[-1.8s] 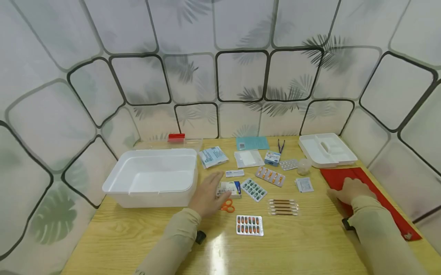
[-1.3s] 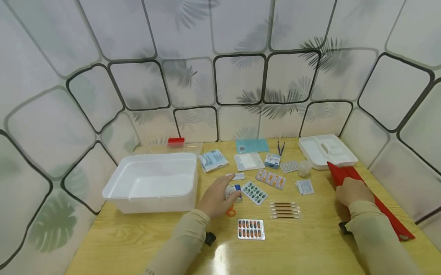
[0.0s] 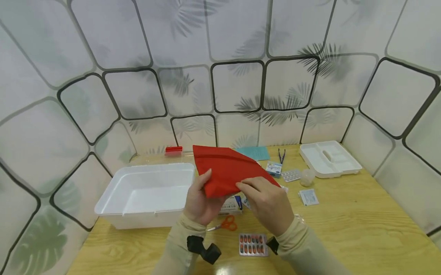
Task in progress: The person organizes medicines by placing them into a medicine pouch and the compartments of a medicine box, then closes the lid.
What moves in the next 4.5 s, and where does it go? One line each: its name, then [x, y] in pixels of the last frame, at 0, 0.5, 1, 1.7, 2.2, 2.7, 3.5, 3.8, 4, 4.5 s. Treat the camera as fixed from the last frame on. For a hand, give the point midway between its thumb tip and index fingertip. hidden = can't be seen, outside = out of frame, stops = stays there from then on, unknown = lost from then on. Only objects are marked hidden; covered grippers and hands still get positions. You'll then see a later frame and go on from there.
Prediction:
red zip pouch: [231, 171] [230, 167] [249, 172] [254, 160] [220, 182] [218, 187] [217, 185] [218, 181] [238, 174] [250, 181]
left hand: [216, 164] [206, 170] [216, 170] [225, 176] [245, 186] [251, 188] [250, 191] [246, 188] [244, 187] [231, 180]

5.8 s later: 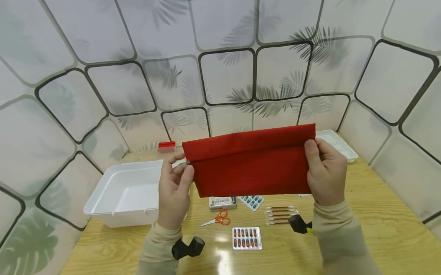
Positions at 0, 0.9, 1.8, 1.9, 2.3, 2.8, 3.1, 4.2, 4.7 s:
red zip pouch: [251, 162] [236, 163] [216, 161] [213, 154] [203, 150] [209, 156] [211, 156] [208, 154] [219, 160]
white and blue medicine carton: [223, 202] [223, 202] [223, 202] [223, 202] [223, 202] [217, 196] [217, 196] [251, 154] [272, 128]
left hand: [191, 163] [201, 170] [179, 158] [175, 156] [168, 154] [174, 156] [176, 157] [174, 156] [186, 160]
right hand: [302, 143] [274, 153] [265, 151] [264, 151] [246, 168] [231, 192] [229, 194] [273, 156] [297, 140]

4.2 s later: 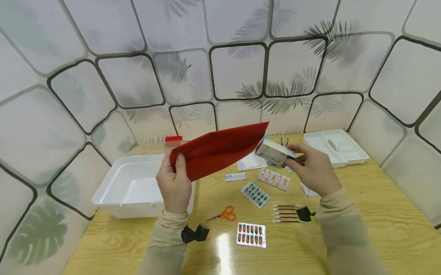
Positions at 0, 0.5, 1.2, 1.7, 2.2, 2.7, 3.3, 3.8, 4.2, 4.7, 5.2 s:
red zip pouch: [218, 150] [229, 157] [244, 168] [256, 171] [258, 180] [242, 169] [221, 156] [227, 159] [236, 163] stops
white and blue medicine carton: [274, 152] [302, 127] [249, 165] [246, 178] [246, 191] [237, 173] [220, 160] [224, 163] [232, 167] stops
left hand: [184, 151] [196, 155] [215, 160] [229, 168] [230, 167] [203, 156] [182, 148] [190, 151] [198, 153] stops
right hand: [284, 154] [311, 139] [261, 165] [253, 180] [245, 194] [263, 174] [274, 177] [281, 202] [285, 207] [288, 207] [284, 200]

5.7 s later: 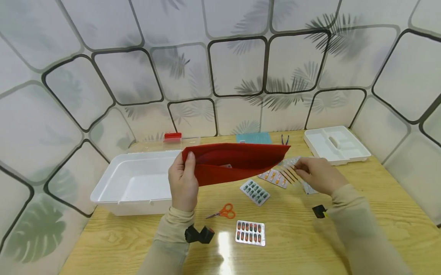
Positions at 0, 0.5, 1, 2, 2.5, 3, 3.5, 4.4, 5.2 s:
red zip pouch: [234, 162] [238, 164] [244, 167] [249, 172] [246, 169] [227, 160] [220, 150] [221, 151] [227, 156]
white and blue medicine carton: [227, 166] [229, 169] [235, 172] [233, 175] [232, 172] [224, 163] hidden hidden [226, 159]
pack of brown cotton swabs: [289, 173] [312, 137] [281, 164] hidden hidden hidden hidden hidden hidden
blister pack of red capsules: [250, 233] [250, 233] [250, 233] [250, 233] [250, 233] [250, 233] [250, 233] [249, 230] [252, 190]
left hand: [196, 152] [201, 153] [209, 156] [218, 159] [211, 158] [189, 149] [185, 147] [187, 147] [192, 149]
right hand: [294, 171] [317, 143] [288, 164] [272, 184] [264, 180] [261, 185] [252, 218] [255, 231] [257, 190]

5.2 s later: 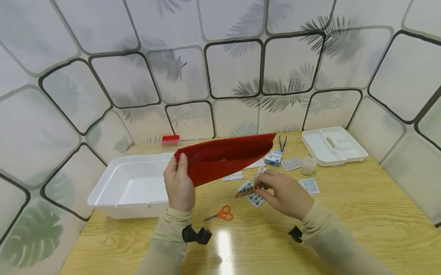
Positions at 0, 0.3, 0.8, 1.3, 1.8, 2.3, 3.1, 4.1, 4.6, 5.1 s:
red zip pouch: [223, 157] [226, 161] [237, 167] [243, 169] [250, 174] [255, 178] [232, 167] [217, 154] [218, 155] [220, 156]
white and blue medicine carton: [223, 160] [223, 164] [226, 171] [226, 173] [231, 176] [235, 179] [229, 171] hidden hidden hidden
blister pack of red capsules: [248, 191] [257, 175] [263, 164] [259, 170] [258, 181] hidden hidden hidden hidden hidden
left hand: [188, 151] [191, 153] [200, 156] [208, 161] [218, 165] [224, 167] [194, 154] [184, 151] [187, 151] [189, 152]
right hand: [254, 192] [264, 178] [273, 168] [269, 173] [269, 182] [275, 187] [268, 171] [259, 199] [259, 200] [263, 201]

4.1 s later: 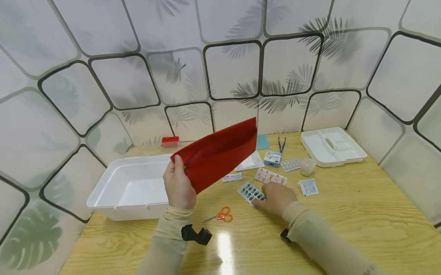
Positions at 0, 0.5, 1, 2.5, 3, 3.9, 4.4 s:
red zip pouch: [216, 155] [217, 156] [219, 156] [218, 155] [239, 169] [247, 175] [247, 174]
blister pack of green capsules: [252, 194] [251, 194] [254, 197] [273, 152] [264, 159] [257, 177] [262, 178]
left hand: [183, 152] [186, 152] [188, 153] [188, 152] [209, 159] [216, 165] [212, 163]
right hand: [258, 200] [259, 201] [263, 202] [286, 151] [278, 161] [270, 176] [279, 176]

